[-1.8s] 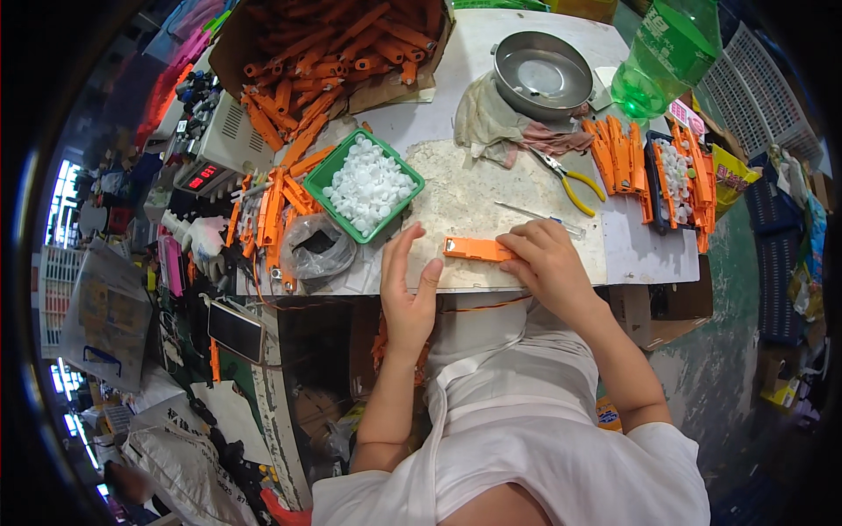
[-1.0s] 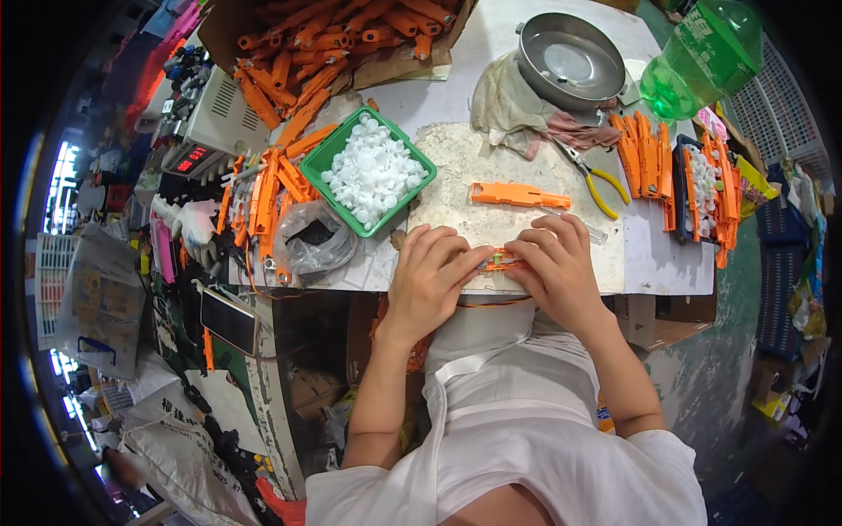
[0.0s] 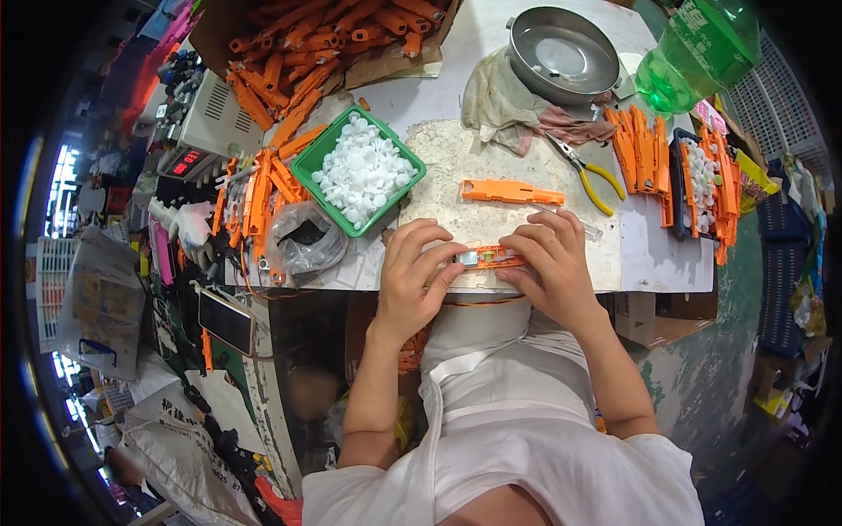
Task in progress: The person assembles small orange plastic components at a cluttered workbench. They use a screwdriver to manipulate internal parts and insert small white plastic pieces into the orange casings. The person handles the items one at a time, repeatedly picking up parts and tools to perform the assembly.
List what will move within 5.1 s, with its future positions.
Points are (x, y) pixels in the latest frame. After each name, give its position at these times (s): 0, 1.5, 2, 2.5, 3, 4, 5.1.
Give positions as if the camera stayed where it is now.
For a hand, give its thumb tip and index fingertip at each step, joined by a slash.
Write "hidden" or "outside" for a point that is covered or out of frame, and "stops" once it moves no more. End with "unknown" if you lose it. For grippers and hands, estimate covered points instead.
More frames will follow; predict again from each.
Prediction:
small green plastic piece: (488, 258) (490, 267) (614, 315) hidden hidden hidden hidden
left hand: (463, 269)/(461, 250) (480, 269)/(478, 258) (598, 305)/(612, 298) (705, 161)/(703, 152) (692, 160)/(691, 150) (329, 195)/(321, 188) (507, 346)/(507, 337)
right hand: (503, 276)/(508, 244) (491, 283)/(504, 258) (634, 282)/(632, 282) (663, 303)/(661, 304) (649, 295)/(649, 296) (576, 286)/(581, 288) (524, 321)/(520, 323)

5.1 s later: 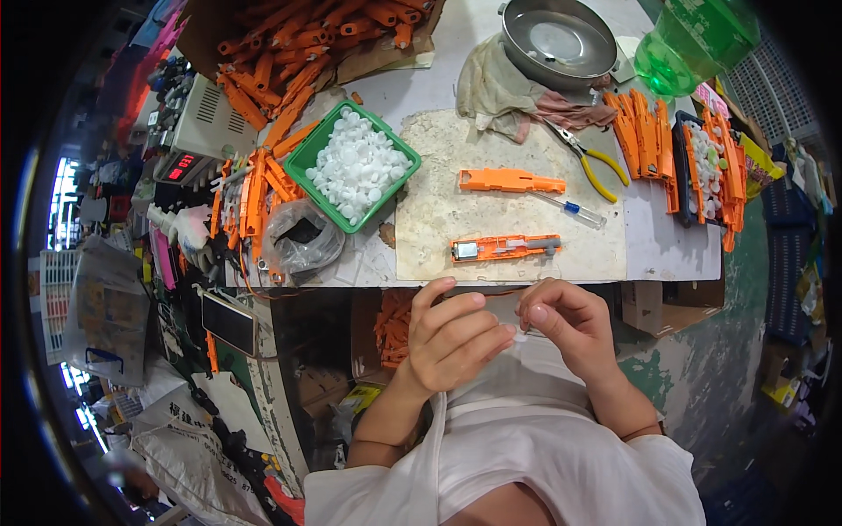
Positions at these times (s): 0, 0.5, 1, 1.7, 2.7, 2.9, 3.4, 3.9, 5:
small white plastic piece: (518, 334) (519, 336) (513, 327) (511, 325) (489, 249) (488, 249) (487, 248) hidden (486, 245)
small silver motor: (466, 250) (466, 250) (466, 250) (466, 250) (466, 250) (466, 250) (470, 249) (462, 256) (476, 319)
left hand: (511, 340)/(511, 331) (512, 339)/(512, 331) (504, 333)/(501, 320) (502, 330)/(499, 317) (493, 286)/(488, 258) (491, 283)/(487, 257) (468, 261)/(464, 240) (463, 265)/(451, 245) (472, 330)/(488, 295)
right hand: (528, 313)/(524, 315) (525, 314)/(519, 315) (512, 342)/(509, 313) (513, 334)/(518, 314) (497, 247)/(500, 236) (495, 244)/(498, 234) (495, 265)/(492, 234) (493, 264)/(492, 235) (492, 329)/(493, 314)

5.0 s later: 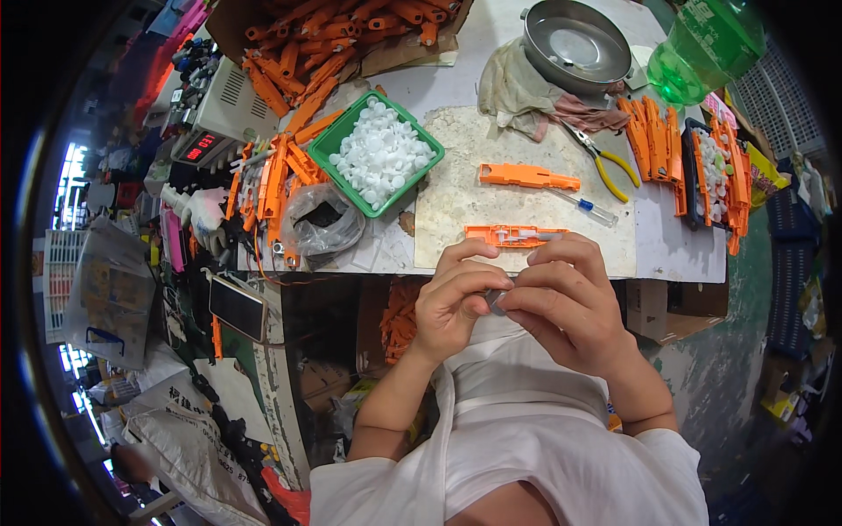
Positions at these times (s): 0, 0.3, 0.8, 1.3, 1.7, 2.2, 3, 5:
orange casing cover half: (529, 176) (529, 176) (529, 176) (529, 176) (529, 176) (529, 176) (525, 175) (515, 232)
small silver motor: (497, 301) (500, 308) (510, 296) (508, 290) (478, 239) (482, 234) (480, 235) hidden
left hand: (491, 315)/(505, 283) (493, 321)/(506, 286) (513, 317)/(504, 281) (507, 304)/(502, 276) (477, 251)/(471, 229) (477, 245)/(478, 225) (476, 248)/(471, 229) (481, 246)/(479, 225)
right hand: (509, 316)/(512, 299) (513, 323)/(518, 306) (517, 313)/(530, 289) (520, 302)/(529, 285) (533, 284)/(545, 273) (532, 284)/(542, 275) (540, 187)/(541, 166) (551, 241)/(558, 216)

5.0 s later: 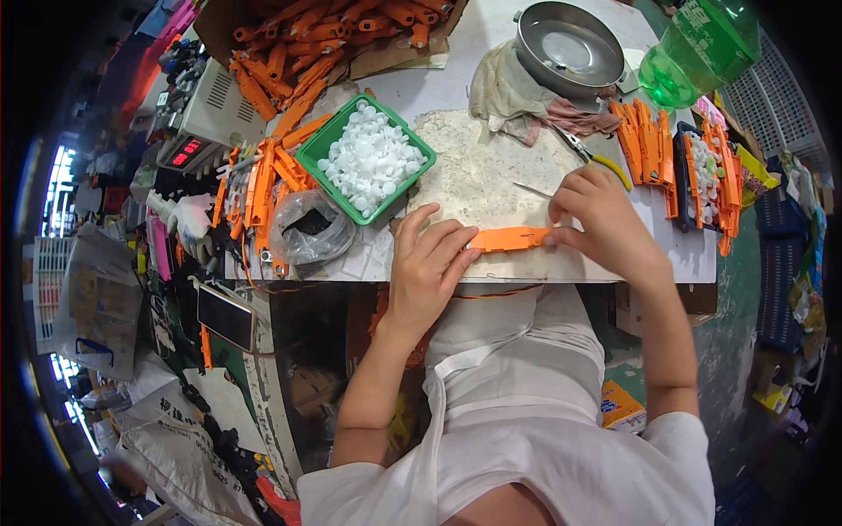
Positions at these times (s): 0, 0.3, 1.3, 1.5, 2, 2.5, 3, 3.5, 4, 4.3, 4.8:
orange casing cover half: (508, 238) (514, 241) (544, 271) (541, 273) (565, 299) (554, 335) (561, 316) (515, 270) (522, 261) (533, 244) (531, 209)
orange casing half with mechanism: (508, 245) (514, 247) (545, 277) (543, 280) (567, 304) (558, 338) (564, 319) (520, 276) (528, 267) (535, 248) (534, 213)
yellow plug with red and yellow wire: hidden hidden hidden hidden hidden hidden hidden hidden hidden (615, 315) (569, 279)
left hand: (474, 252)/(472, 232) (472, 255)/(473, 235) (510, 286)/(507, 261) (512, 291)/(503, 271) (544, 319)/(531, 288) (548, 329)/(557, 313) (553, 335)/(560, 303) (500, 283)/(524, 254) (508, 274)/(530, 245) (535, 258)/(536, 225) (558, 226)/(537, 189)
right hand: (544, 246)/(551, 221) (550, 237)/(570, 226) (589, 261)/(572, 228) (603, 257)/(570, 231) (618, 282)/(587, 273) (588, 301)/(562, 299) (584, 266)/(556, 262) (585, 264)/(578, 265) (589, 236)/(578, 231) (615, 300)/(607, 299) (531, 274)/(564, 256)

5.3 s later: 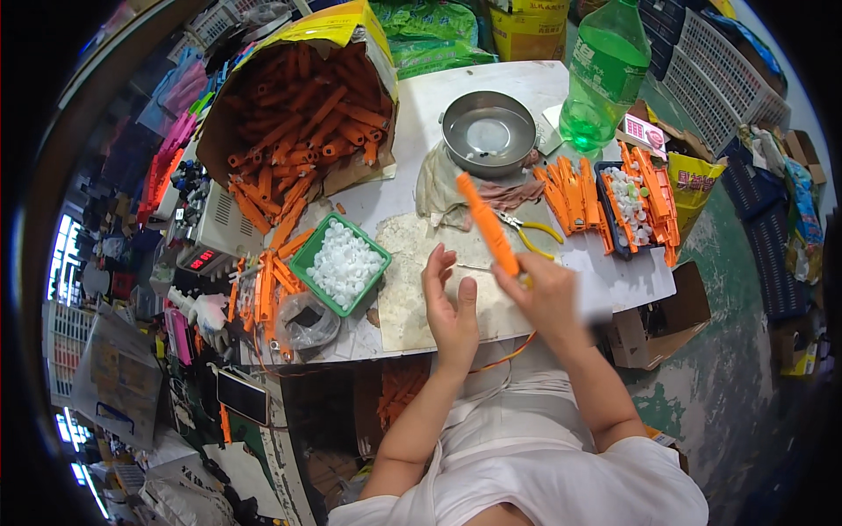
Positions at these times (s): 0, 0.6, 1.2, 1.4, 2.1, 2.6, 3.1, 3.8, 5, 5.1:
orange casing cover half: (488, 225) (519, 187) (519, 186) (520, 184) (521, 172) hidden hidden hidden hidden hidden
orange casing half with mechanism: (488, 227) (519, 189) (519, 188) (520, 187) (522, 175) hidden hidden hidden hidden hidden
yellow plug with red and yellow wire: (525, 281) (544, 228) (542, 230) (543, 229) (551, 228) (485, 373) (525, 361) (515, 309) (522, 302) (519, 303)
assembled orange plastic device: hidden hidden hidden hidden hidden hidden (267, 186) (452, 261) (477, 253) (477, 254)
left hand: (469, 275)/(449, 249) (471, 283)/(468, 267) (472, 284)/(473, 270) (473, 284)/(475, 270) (476, 281)/(479, 268) (425, 290)/(417, 272) (295, 212)/(281, 210) (441, 268)/(456, 237) (492, 266)/(474, 237) (491, 268)/(472, 238)
right hand: (497, 270)/(516, 266) (517, 218)/(538, 224) (518, 219)/(538, 227) (518, 219)/(537, 226) (519, 216)/(527, 224) (443, 401)/(454, 380) (484, 374)/(493, 364) (477, 320)/(474, 313) (491, 298)/(506, 292) (491, 299)/(506, 294)

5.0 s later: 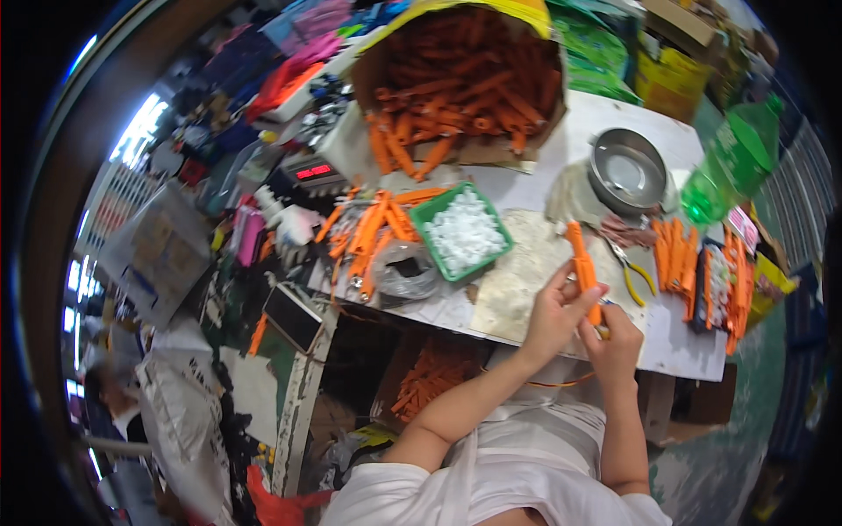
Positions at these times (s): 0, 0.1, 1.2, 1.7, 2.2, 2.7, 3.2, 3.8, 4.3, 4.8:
yellow plug with red and yellow wire: (603, 331) (601, 331) (606, 376) stops
assembled orange plastic device: (584, 272) (584, 273) (553, 322) (551, 339) (554, 344) (557, 344) (555, 331) (586, 355) (564, 338) (542, 317)
screwdriver with clear and blue handle: (606, 303) (606, 303) hidden (612, 332) (612, 343) (608, 360) (598, 377) hidden hidden (608, 340)
left hand: (596, 289)/(586, 258) (595, 290)/(583, 257) (560, 340)/(563, 304) (551, 360)/(560, 315) (555, 366)/(562, 322) (558, 366)/(565, 323) (555, 347)/(556, 307) (587, 370)/(596, 338) (556, 348)/(564, 315) (537, 327)/(543, 306)
right hand: (580, 318)/(595, 317) (579, 318)/(594, 319) (602, 306)/(607, 306) (618, 339)/(612, 332) (618, 355)/(614, 342) (614, 359)/(603, 357) (597, 383)/(593, 373) (649, 362)/(651, 342) (607, 309)/(595, 306) (611, 354)/(611, 333)

